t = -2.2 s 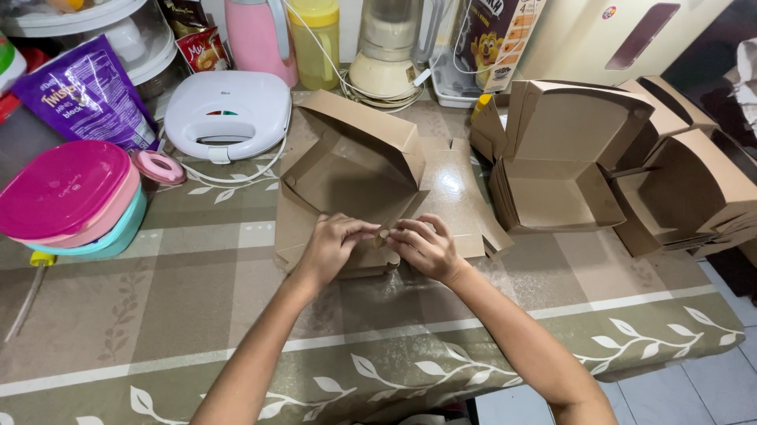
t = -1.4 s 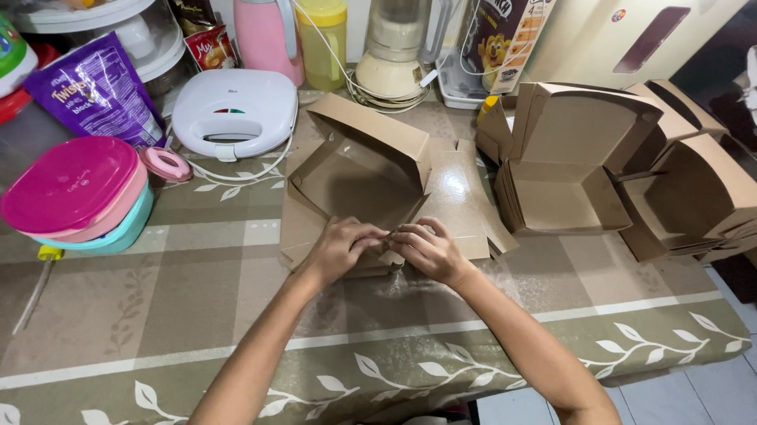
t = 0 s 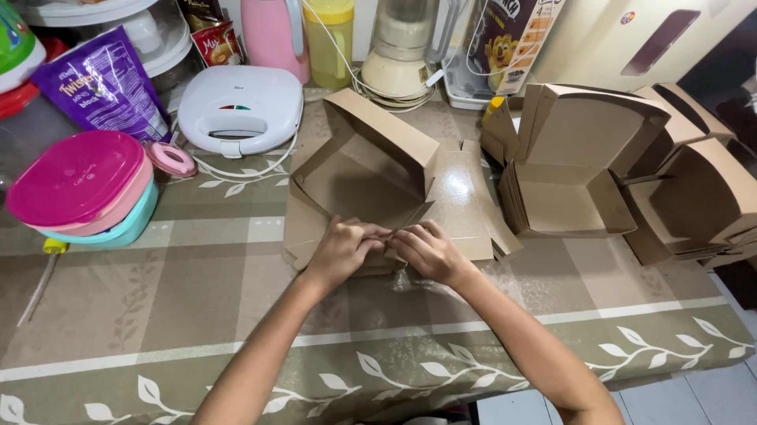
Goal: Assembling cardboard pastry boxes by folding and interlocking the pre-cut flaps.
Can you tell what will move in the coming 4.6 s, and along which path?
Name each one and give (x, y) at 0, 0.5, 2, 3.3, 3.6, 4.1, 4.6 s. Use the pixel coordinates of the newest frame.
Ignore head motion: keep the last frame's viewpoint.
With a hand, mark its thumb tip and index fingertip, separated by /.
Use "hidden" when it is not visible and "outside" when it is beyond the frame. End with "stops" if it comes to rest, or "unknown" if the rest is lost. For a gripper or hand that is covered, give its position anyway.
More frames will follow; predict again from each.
brown cardboard pastry box: (364, 175) (361, 175) (372, 177) (424, 157) (415, 145) (379, 176) (390, 192)
left hand: (384, 240)/(389, 232) (385, 242)/(388, 235) (381, 258)/(371, 236) (376, 214)/(339, 159) (381, 208)/(290, 164) (345, 191)/(333, 179) (328, 189)/(336, 204)
right hand: (394, 246)/(394, 243) (391, 244)/(391, 241) (383, 238)/(377, 242) (420, 229)/(414, 223) (390, 217)/(373, 197) (411, 182)/(415, 177) (422, 157)/(417, 162)

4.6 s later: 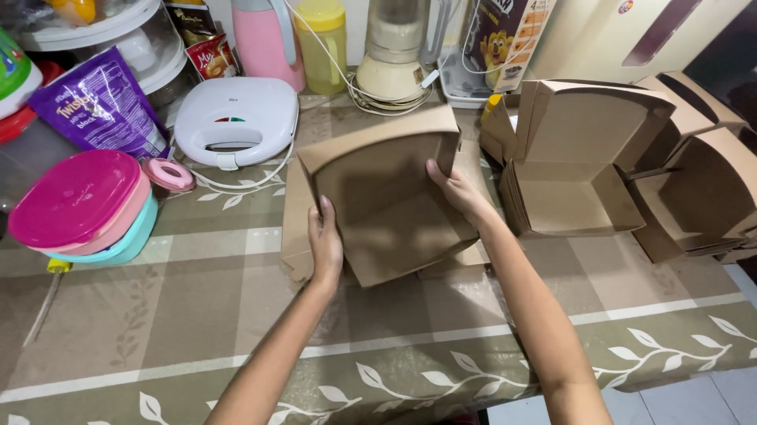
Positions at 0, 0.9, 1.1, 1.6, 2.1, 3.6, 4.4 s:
brown cardboard pastry box: (388, 198) (403, 179) (404, 169) (405, 180) (389, 174) stops
left hand: (324, 198)/(333, 212) (340, 157)/(355, 164) (340, 146)/(357, 158) (345, 164)/(333, 168) (346, 162)/(315, 158) (346, 204)/(344, 189) (347, 205)/(344, 190)
right hand: (419, 162)/(415, 166) (440, 147)/(447, 147) (455, 144)/(454, 152) (454, 153)/(469, 132) (457, 172)/(460, 155) (528, 228)/(525, 224) (530, 229)/(526, 224)

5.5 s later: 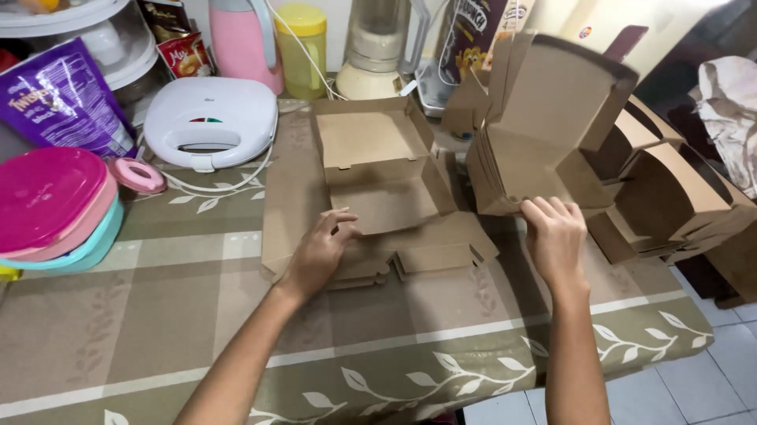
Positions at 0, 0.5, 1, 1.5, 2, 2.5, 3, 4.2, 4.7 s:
brown cardboard pastry box: (381, 169) (363, 188) (378, 230) (397, 233) hidden hidden hidden hidden hidden
stack of nested cardboard boxes: (542, 136) (431, 93) (394, 131) (391, 144) (385, 143) (384, 146) (346, 144) (354, 145) (353, 149)
left hand: (353, 238)/(358, 235) (360, 239)/(357, 231) (355, 234)/(351, 224) (344, 220)/(339, 224) (350, 196)/(322, 173) (354, 200)/(315, 173) (395, 218)/(399, 196) (396, 232)/(395, 221) (305, 183)/(263, 167)
right hand: (527, 209)/(525, 219) (412, 174)/(406, 182) (381, 220)/(379, 218) (439, 135)/(450, 122) (448, 155)/(442, 154) (445, 158)/(439, 164) (414, 212)/(401, 209) (398, 189)/(406, 173) (412, 184)/(401, 187)

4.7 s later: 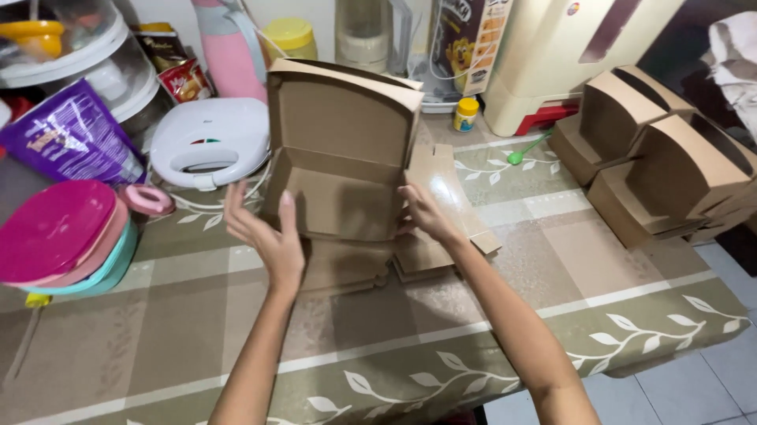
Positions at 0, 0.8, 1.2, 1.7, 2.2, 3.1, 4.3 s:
stack of nested cardboard boxes: (343, 156) (433, 134) (407, 148) (397, 154) (389, 157) (492, 143) (549, 161)
left hand: (287, 196)/(246, 184) (402, 228)/(342, 173) (365, 183)/(325, 147) (361, 178)/(323, 162) (328, 157)/(319, 160) (444, 151)/(430, 155) (511, 178)/(474, 176)
right hand: (403, 185)/(396, 189) (435, 174)/(429, 175) (432, 171)/(416, 177) (427, 175)/(423, 167) (446, 164)/(429, 176) (558, 182)/(555, 175) (600, 201)/(605, 196)

